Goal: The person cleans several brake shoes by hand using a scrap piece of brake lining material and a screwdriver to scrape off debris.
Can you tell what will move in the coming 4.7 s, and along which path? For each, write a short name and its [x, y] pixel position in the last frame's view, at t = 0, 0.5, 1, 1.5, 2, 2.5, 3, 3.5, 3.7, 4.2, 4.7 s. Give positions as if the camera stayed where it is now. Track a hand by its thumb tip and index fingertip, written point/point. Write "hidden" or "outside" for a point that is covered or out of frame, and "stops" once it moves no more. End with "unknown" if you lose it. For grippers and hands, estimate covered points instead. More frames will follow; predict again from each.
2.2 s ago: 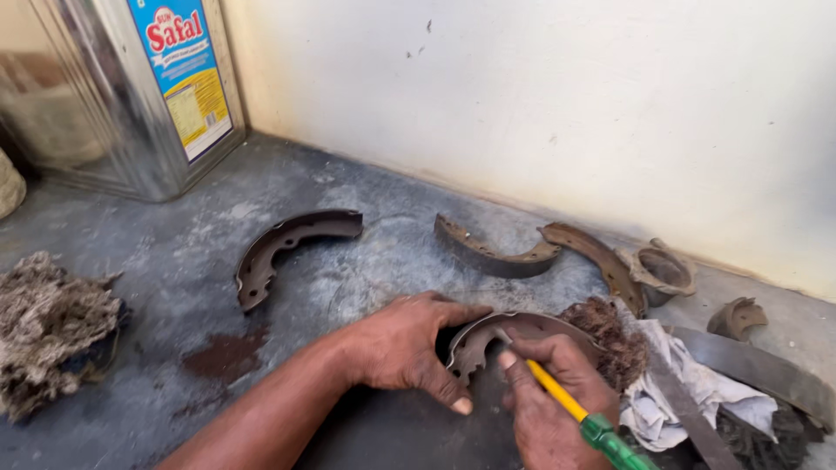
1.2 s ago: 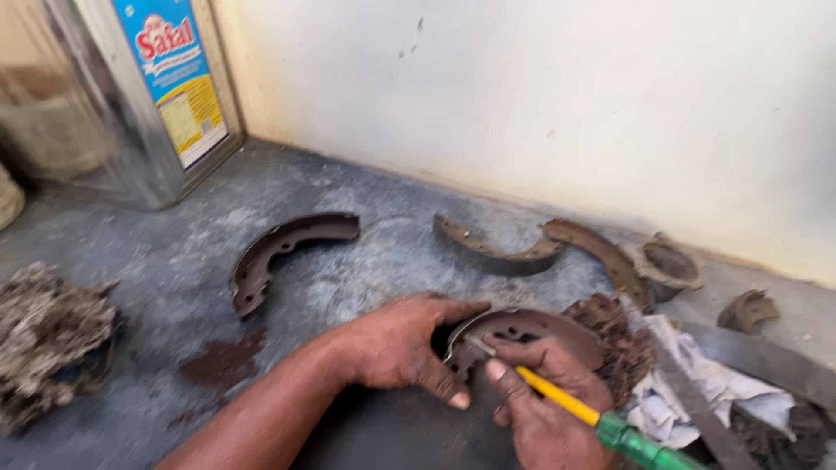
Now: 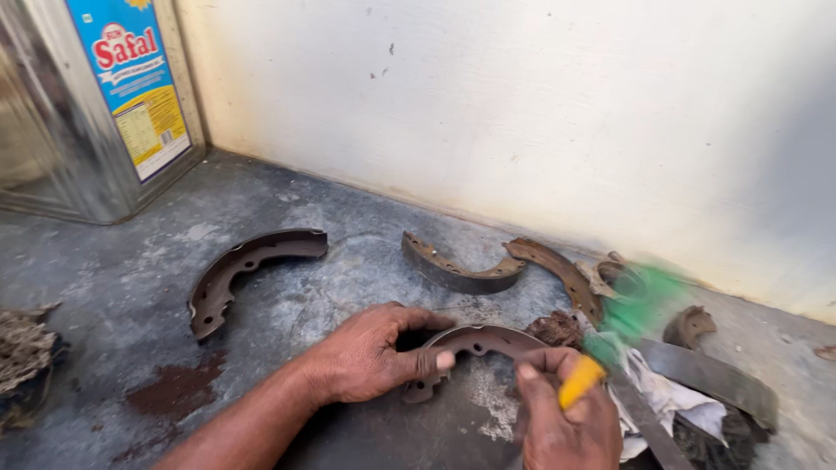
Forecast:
rusty curved brake shoe: [468, 341] [457, 336] [454, 340] [439, 344] [445, 347] [423, 360] [415, 374] [433, 362] [411, 381] [444, 357] [433, 359]
green and yellow screwdriver: [584, 375] [483, 375] [483, 375] [483, 375] [540, 280] [509, 291] stops
flat metal blade: [640, 411] [640, 411] [619, 369] [467, 342] [520, 271] [462, 318] stops
crumpled white rag: [653, 398] [653, 398] [653, 398] [653, 398] [573, 348] [523, 368] stops
reddish-brown cotton waste wad: [559, 332] [559, 332] [559, 332] [559, 332] [538, 306] [544, 292] stops
small dark scrap of brake lining: hidden hidden hidden hidden hidden hidden [471, 376] [517, 373] [522, 372] [536, 371] [462, 350]
left hand: [455, 367]/[451, 320] [429, 359]/[440, 332] [423, 359]/[435, 322] [405, 376]/[438, 331] [413, 362]/[423, 333] [424, 358]/[416, 350] [429, 363]/[444, 344] [431, 351]/[444, 338] [432, 351]/[449, 338] [438, 343]/[450, 332] [435, 335]/[446, 325]
right hand: [522, 371]/[522, 363] [492, 347]/[500, 356] [638, 429]/[667, 387] [493, 403]/[516, 340] [540, 297]/[541, 287] outside/[681, 467] [473, 397]/[483, 373] [519, 408]/[512, 367] [465, 386]/[459, 351] [561, 376]/[560, 365] [451, 345]/[464, 332]

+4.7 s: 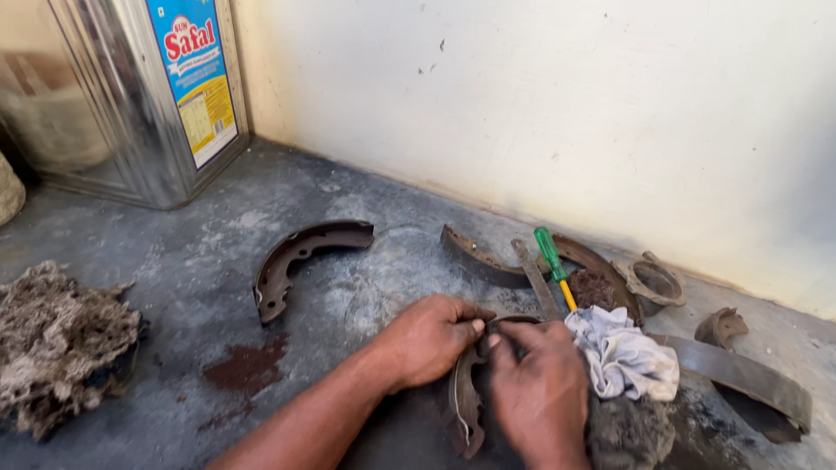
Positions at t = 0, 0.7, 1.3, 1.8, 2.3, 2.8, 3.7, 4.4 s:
rusty curved brake shoe: [475, 350] [476, 341] [481, 339] [474, 344] [478, 336] [482, 332] [475, 330] [499, 334]
small dark scrap of brake lining: [503, 342] [470, 410] [477, 384] [479, 369] [552, 351] [576, 368] [531, 329] [593, 344]
left hand: [479, 328]/[486, 318] [477, 321]/[483, 314] [476, 319]/[484, 312] [475, 322]/[481, 314] [475, 320]/[478, 316] [477, 374]/[486, 316] [467, 366]/[485, 318] [477, 342]/[493, 318]
right hand: [494, 337]/[505, 326] [463, 416]/[466, 402] [469, 389]/[480, 377] [467, 375]/[478, 370] [537, 345]/[547, 345] [561, 379]/[566, 355] [539, 338]/[524, 315] [582, 350]/[582, 314]

